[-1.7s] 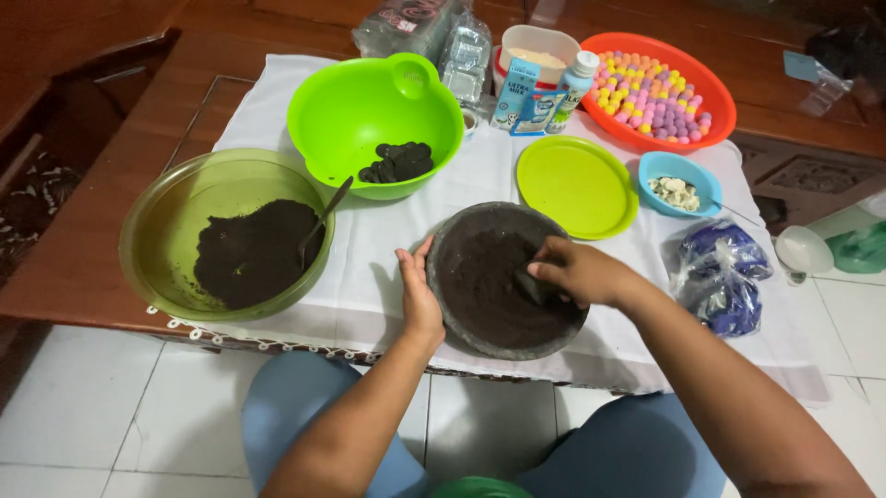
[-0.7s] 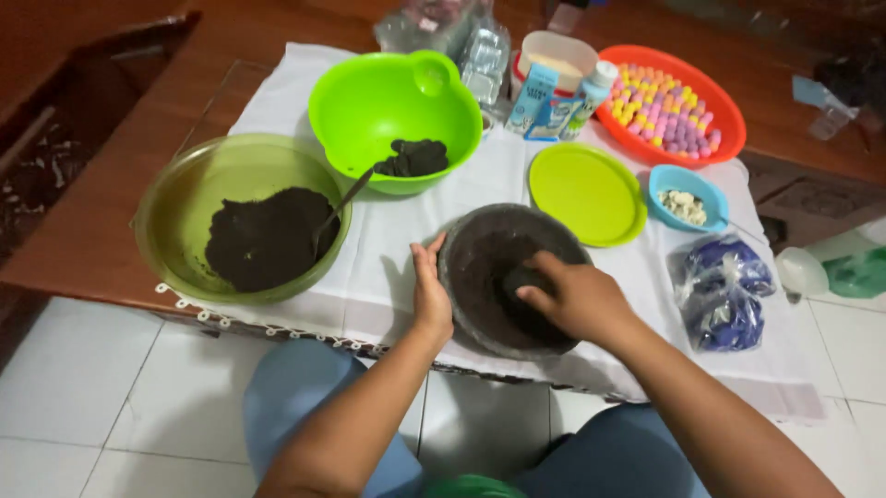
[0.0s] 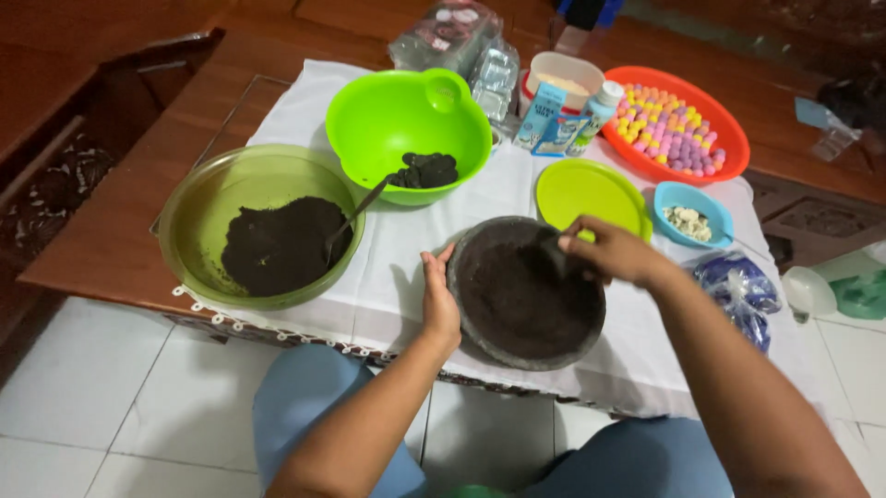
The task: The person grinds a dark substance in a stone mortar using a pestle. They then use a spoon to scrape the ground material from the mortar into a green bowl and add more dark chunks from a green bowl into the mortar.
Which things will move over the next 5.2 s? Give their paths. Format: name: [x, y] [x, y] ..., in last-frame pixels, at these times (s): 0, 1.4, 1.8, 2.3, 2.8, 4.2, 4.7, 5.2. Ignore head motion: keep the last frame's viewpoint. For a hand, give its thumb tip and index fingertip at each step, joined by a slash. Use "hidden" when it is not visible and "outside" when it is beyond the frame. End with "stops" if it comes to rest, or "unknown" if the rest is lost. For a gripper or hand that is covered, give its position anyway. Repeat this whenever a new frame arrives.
dark stone pestle: [562, 255] [526, 260] [528, 290] [524, 271] [508, 285] [492, 287] [556, 277] [511, 285]
right hand: [560, 243]/[566, 243] [501, 265]/[505, 251] [528, 298]/[536, 278] [519, 274]/[525, 255] [505, 292]/[511, 273] [491, 298]/[487, 270] [548, 271]/[553, 265] [504, 295]/[514, 275]

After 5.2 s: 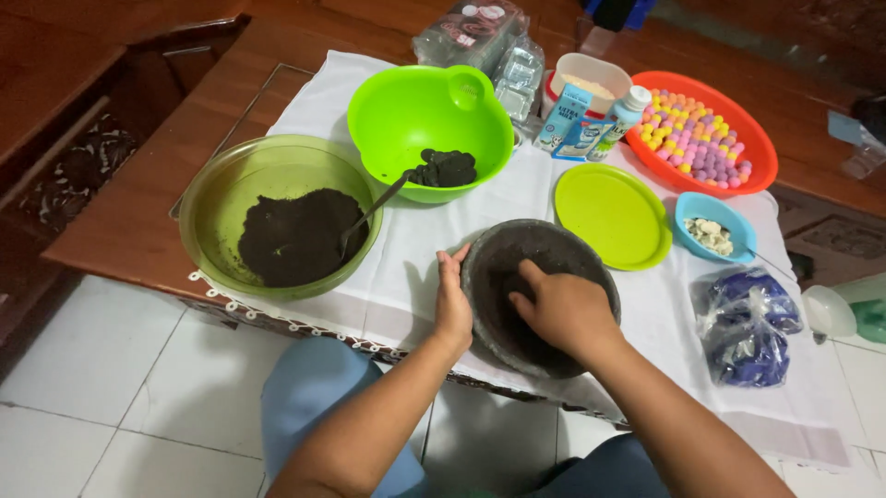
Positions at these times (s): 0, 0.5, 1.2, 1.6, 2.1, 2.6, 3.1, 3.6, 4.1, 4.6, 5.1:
dark stone pestle: [523, 290] [530, 244] [500, 269] [513, 318] [545, 311] [521, 293] [536, 338] [580, 275] [547, 295] [553, 278] [553, 281]
right hand: [516, 300]/[527, 280] [523, 238]/[535, 229] [483, 263]/[494, 250] [511, 327]/[510, 296] [539, 321]/[545, 299] [508, 299]/[512, 281] [535, 347]/[531, 321] [581, 269]/[585, 259] [539, 302]/[549, 283] [554, 277]/[556, 266] [539, 278]/[539, 263]

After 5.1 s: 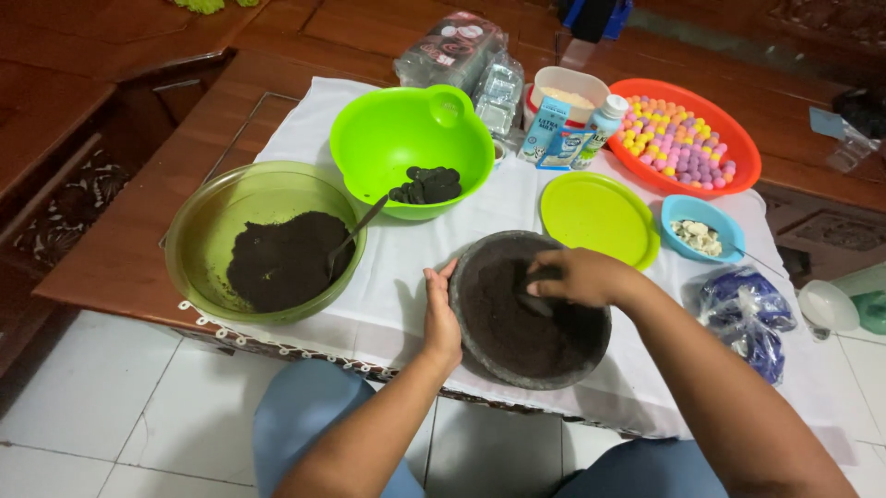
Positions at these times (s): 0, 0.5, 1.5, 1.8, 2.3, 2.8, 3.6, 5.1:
dark stone pestle: [543, 292] [549, 292] [529, 267] [501, 283] [522, 299] [495, 268] [519, 301] [538, 297]
right hand: [528, 290]/[528, 275] [544, 291]/[547, 278] [523, 266]/[531, 254] [492, 290]/[495, 267] [516, 306]/[522, 283] [490, 267]/[498, 254] [514, 307]/[514, 285] [535, 297]/[538, 288]

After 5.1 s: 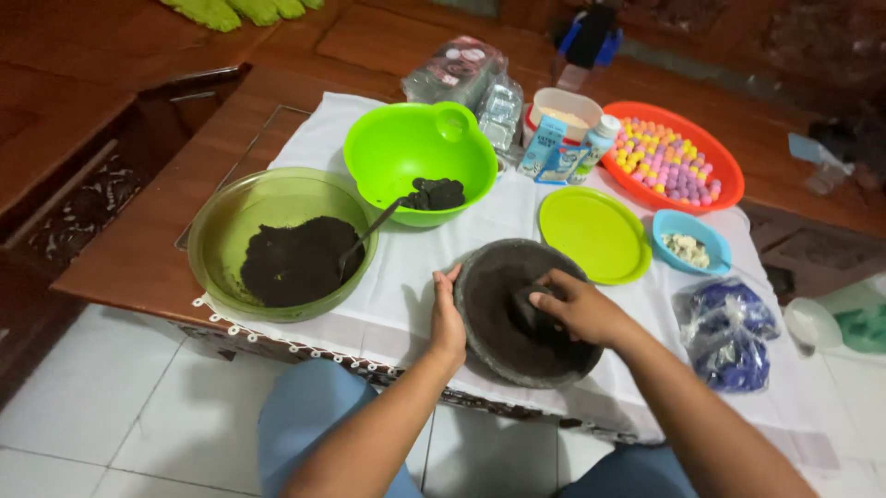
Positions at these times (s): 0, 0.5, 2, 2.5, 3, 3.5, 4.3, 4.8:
dark stone pestle: [537, 302] [507, 286] [570, 308] [568, 299] [547, 282] [575, 273] [544, 311] [567, 303]
left hand: [437, 273]/[464, 261] [440, 271]/[464, 259] [439, 275]/[461, 264] [446, 275]/[460, 267] [447, 273]/[461, 265] [447, 274]/[461, 265] [448, 272]/[461, 264] [461, 272]/[460, 265]
right hand: [535, 301]/[537, 293] [508, 292]/[515, 276] [557, 309]/[557, 292] [553, 298]/[556, 293] [537, 286]/[542, 274] [560, 274]/[563, 272] [533, 321]/[539, 299] [557, 308]/[563, 288]

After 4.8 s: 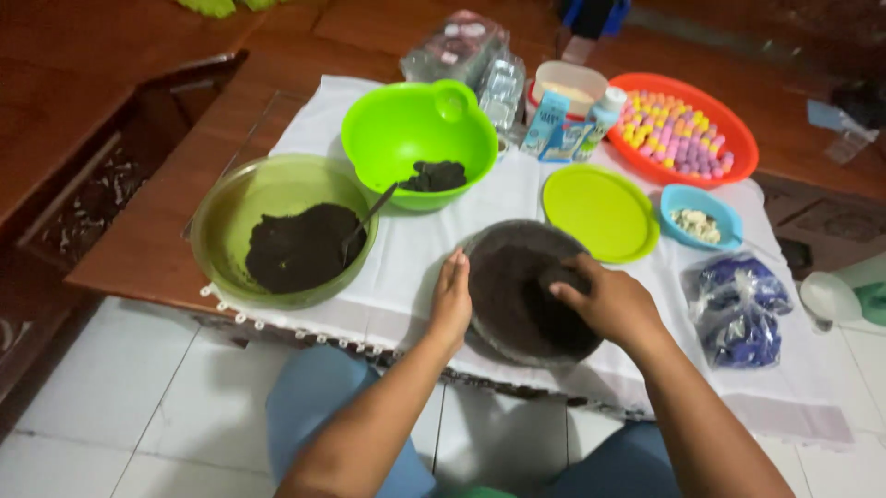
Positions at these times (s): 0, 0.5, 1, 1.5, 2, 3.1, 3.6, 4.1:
dark stone pestle: [561, 281] [591, 282] [596, 279] [585, 280] stops
large metal spoon: [364, 221] [364, 221] [364, 221] [364, 221] [364, 221] [388, 215] [387, 213] [421, 194]
left hand: [460, 255]/[460, 248] [459, 256]/[458, 248] [457, 256]/[458, 247] [408, 243]/[411, 232] [347, 256]/[389, 245] stops
right hand: [558, 288]/[565, 268] [589, 268]/[603, 264] [590, 266]/[610, 253] [538, 251]/[547, 216] [398, 197]/[383, 192] [456, 222]/[436, 216] [427, 230]/[424, 227] [444, 225]/[442, 222]

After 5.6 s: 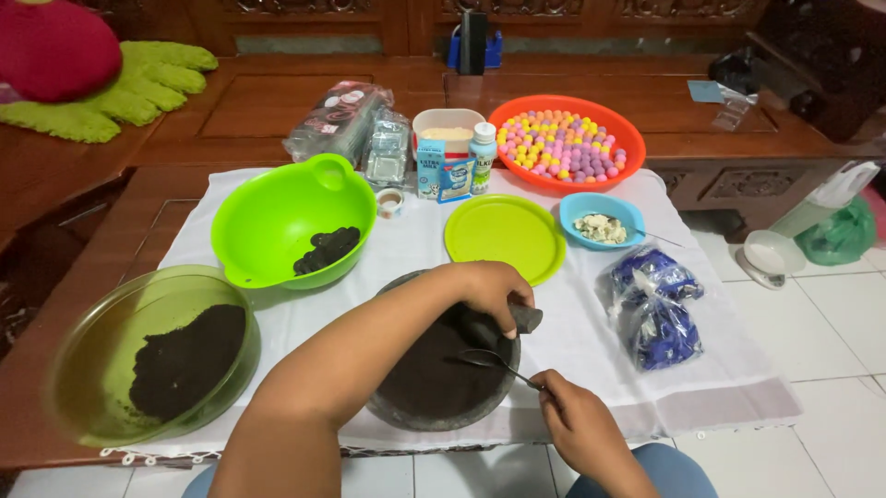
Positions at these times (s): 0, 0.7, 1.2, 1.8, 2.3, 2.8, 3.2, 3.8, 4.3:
dark stone pestle: [504, 321] [420, 276] [379, 315] [382, 325] [383, 328] [380, 325] [378, 315] stops
large metal spoon: [508, 369] [508, 363] [495, 316] [465, 308] [457, 309] [456, 310] [464, 308] [472, 306] [463, 312]
left hand: [508, 335]/[527, 314] [434, 265]/[423, 239] [382, 302]/[367, 313] [392, 317]/[391, 309] [400, 324]/[396, 309] [400, 326]/[395, 309] [390, 318]/[382, 301] [389, 320]/[380, 302] [383, 314]/[376, 305]
right hand: [545, 398]/[533, 389] [535, 384]/[526, 380] [516, 342]/[504, 332] [486, 336]/[474, 317] [479, 337]/[463, 317] [479, 339]/[467, 319] [482, 342]/[471, 318] [489, 343]/[479, 315] [480, 359]/[472, 326]

